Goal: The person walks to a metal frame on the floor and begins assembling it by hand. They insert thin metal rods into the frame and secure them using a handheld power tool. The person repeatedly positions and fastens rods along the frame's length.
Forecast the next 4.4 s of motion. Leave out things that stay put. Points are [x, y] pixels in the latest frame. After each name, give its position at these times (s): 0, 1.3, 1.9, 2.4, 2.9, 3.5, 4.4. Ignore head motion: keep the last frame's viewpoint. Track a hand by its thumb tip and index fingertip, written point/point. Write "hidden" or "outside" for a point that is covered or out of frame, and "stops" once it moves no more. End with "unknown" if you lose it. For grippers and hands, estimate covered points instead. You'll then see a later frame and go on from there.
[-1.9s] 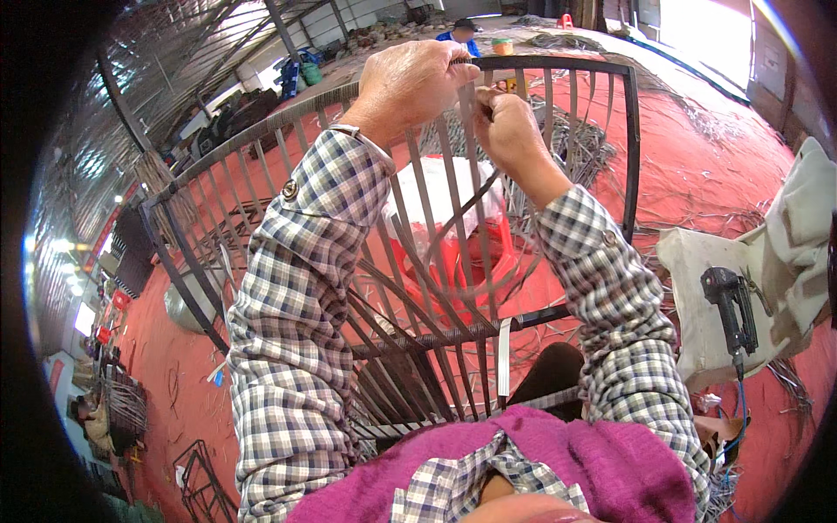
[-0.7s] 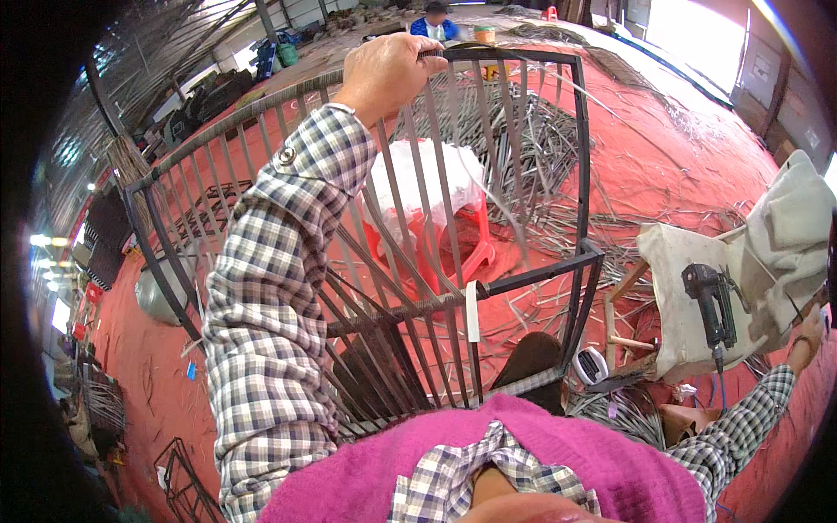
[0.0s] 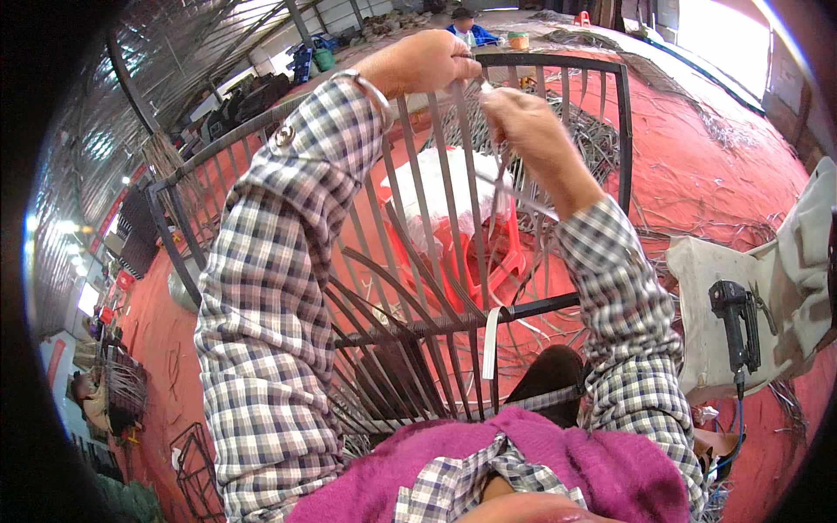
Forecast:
black metal chair frame with grey strips: [392, 268] [389, 268] [395, 261] [400, 265] [402, 268] [439, 279] [420, 328]
long grey rattan wrapping strip: [500, 183] hidden [620, 235] [600, 203] [608, 222] hidden hidden
flat grey rattan strip: hidden hidden hidden hidden [489, 150] [488, 334] [487, 332]
left hand: [473, 71]/[466, 67] [446, 79]/[438, 69] [450, 87]/[443, 86] [449, 93]/[441, 96] [449, 97]/[442, 100] [425, 192]/[425, 187] [494, 386]/[491, 379]

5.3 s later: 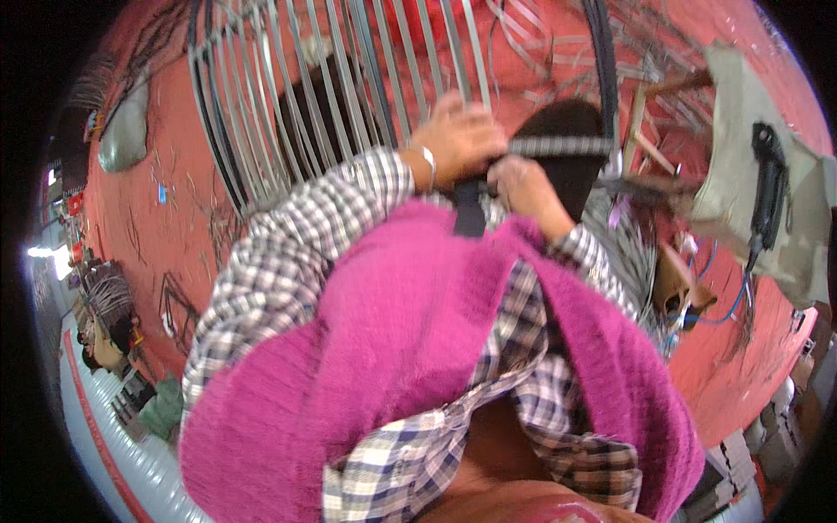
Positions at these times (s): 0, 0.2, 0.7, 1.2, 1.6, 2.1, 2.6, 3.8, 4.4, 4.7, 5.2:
black metal chair frame with grey strips: [386, 59] [372, 11] [380, 19] [385, 27] [383, 28] [380, 15] [383, 21] [376, 8] [379, 15] [377, 11] [373, 23]
black pneumatic staple gun: [766, 177] [766, 177] [766, 177] [766, 177] [766, 177] [766, 177] [766, 177] [766, 177] [766, 177] [766, 177] [765, 159]
flat grey rattan strip: [479, 59] [471, 44] [464, 61] [468, 57] [468, 61] [473, 51] [465, 21] [468, 35] [471, 38] [466, 25] [465, 50]
left hand: [482, 163]/[498, 144] [487, 158]/[490, 152] outside outside outside outside outside outside outside outside outside
right hand: [496, 178]/[491, 180] [503, 149]/[498, 167] [496, 158]/[501, 165] [496, 159]/[500, 164] [491, 3]/outside outside outside outside outside outside [765, 179]/[779, 175]

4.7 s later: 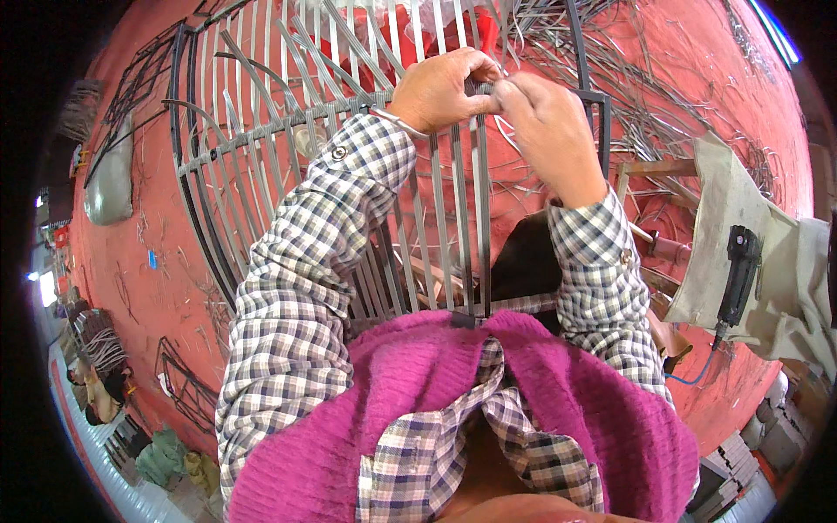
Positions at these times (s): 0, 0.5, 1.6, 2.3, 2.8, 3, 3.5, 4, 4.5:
black metal chair frame with grey strips: [386, 150] [377, 149] [367, 151] [364, 155] [373, 135] [377, 106] [372, 86] [358, 128] [358, 103]
black pneumatic staple gun: [738, 269] [740, 253] [557, 119] [521, 117] [667, 166] [749, 238] [775, 327] stops
flat grey rattan strip: [483, 190] [472, 188] [488, 179] [493, 179] [486, 187] [483, 183] [519, 205] hidden hidden
left hand: [498, 94]/[490, 73] [477, 59]/[456, 68] [489, 56]/[465, 64] [492, 60]/[471, 65] [500, 68]/[468, 81] [502, 74]/[463, 83] [545, 148]/[528, 111] unknown
right hand: [500, 91]/[502, 101] [738, 269]/[752, 261] [584, 142]/[585, 148] [564, 140]/[567, 144] [676, 184]/[661, 160] [729, 232]/[732, 236] [712, 177]/[725, 152] [592, 205]/[584, 173] unknown

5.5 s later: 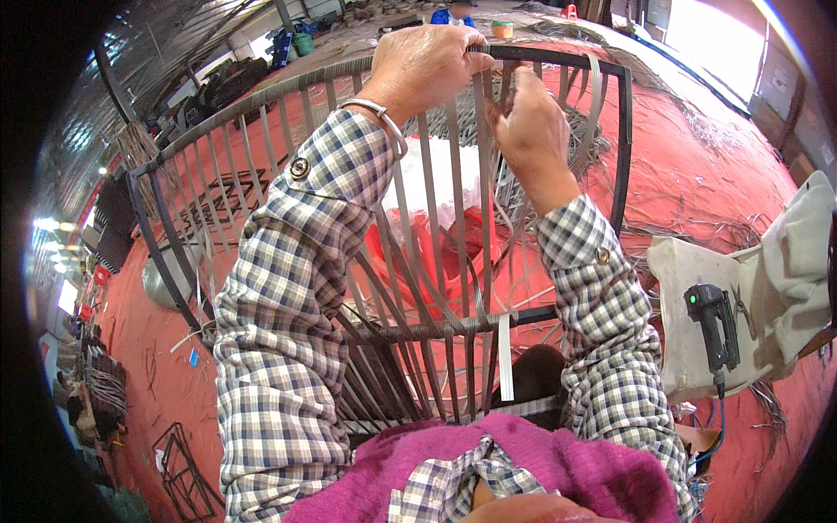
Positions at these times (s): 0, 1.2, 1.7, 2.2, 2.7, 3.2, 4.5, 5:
black metal chair frame with grey strips: [386, 268] [374, 265] [383, 261] [400, 269] [408, 277] [399, 273] [394, 280] [383, 311]
long grey rattan wrapping strip: [504, 98] [564, 108] [671, 178] [515, 105] [555, 189] hidden hidden hidden
flat grey rattan strip: hidden hidden hidden hidden hidden hidden [511, 145] [487, 338]
left hand: [488, 65]/[476, 44] [484, 65]/[479, 43] [490, 63]/[486, 53] [509, 75]/[503, 81] [520, 77]/[503, 62] [536, 73]/[529, 57] [468, 89]/[460, 84] [411, 141]/[406, 127]
right hand: [494, 104]/[516, 88] [666, 113]/[638, 111] [819, 297]/[823, 289] [510, 106]/[510, 99] [569, 62]/[540, 76] [546, 34]/[555, 37] [484, 148]/[488, 133] [495, 371]/[486, 380]

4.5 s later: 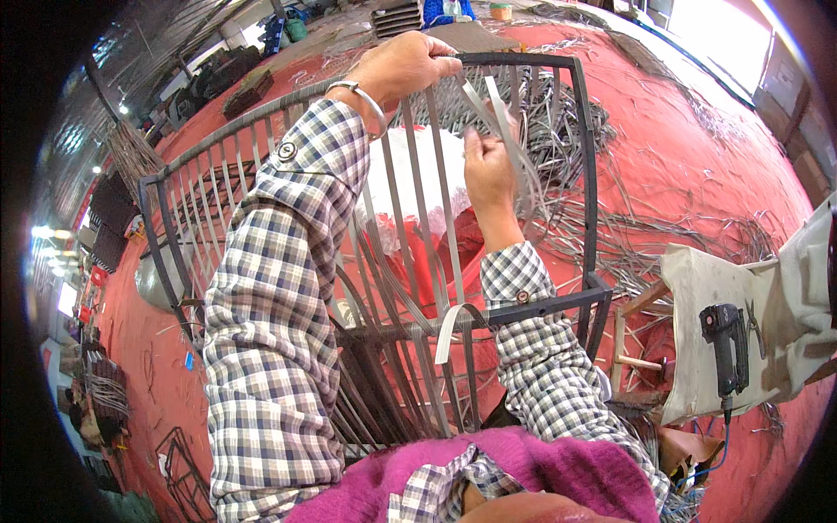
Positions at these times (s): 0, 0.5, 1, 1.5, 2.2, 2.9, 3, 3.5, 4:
black metal chair frame with grey strips: [379, 268] [372, 300] [389, 300] [407, 349] [402, 372] [397, 359] [398, 342] [390, 310] [395, 308]
flat grey rattan strip: [504, 124] [480, 328] [487, 366] [499, 399] [475, 359] [477, 361] [474, 356] [455, 355] [468, 343]
left hand: [456, 65]/[448, 61] [398, 122]/[394, 108] [467, 316]/[483, 310] [479, 366]/[482, 365] [482, 442]/[492, 409] [477, 437]/[493, 424] [480, 440]/[489, 429] [468, 277]/[468, 276] [465, 242]/[456, 247]
right hand: [473, 127]/[478, 112] [487, 363]/[479, 372] [491, 401]/[484, 411] [509, 433]/[509, 411] [483, 428]/[475, 440] [484, 442]/[482, 445] [492, 437]/[486, 450] [493, 434]/[496, 439] [494, 409]/[493, 407]

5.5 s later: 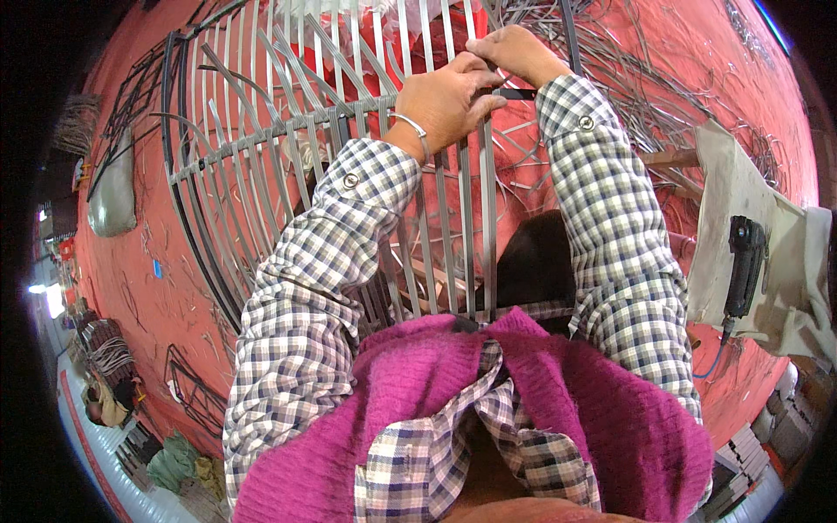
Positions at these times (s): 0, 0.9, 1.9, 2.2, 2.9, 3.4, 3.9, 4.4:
black metal chair frame with grey strips: [379, 150] [377, 142] [382, 139] [381, 121] [390, 110] [397, 116] [384, 120] [383, 122]
flat grey rattan strip: [489, 196] [484, 191] [515, 118] stops
left hand: [500, 96]/[493, 80] [501, 104]/[495, 79] [491, 86]/[497, 76] [483, 80]/[489, 79] [488, 71]/[491, 73] stops
right hand: [478, 31]/[482, 48] [478, 41]/[480, 59] [526, 130]/[511, 142] [530, 134]/[515, 149] [530, 141]/[515, 156] [531, 140]/[515, 154] [534, 136]/[520, 149] [532, 136]/[522, 148]

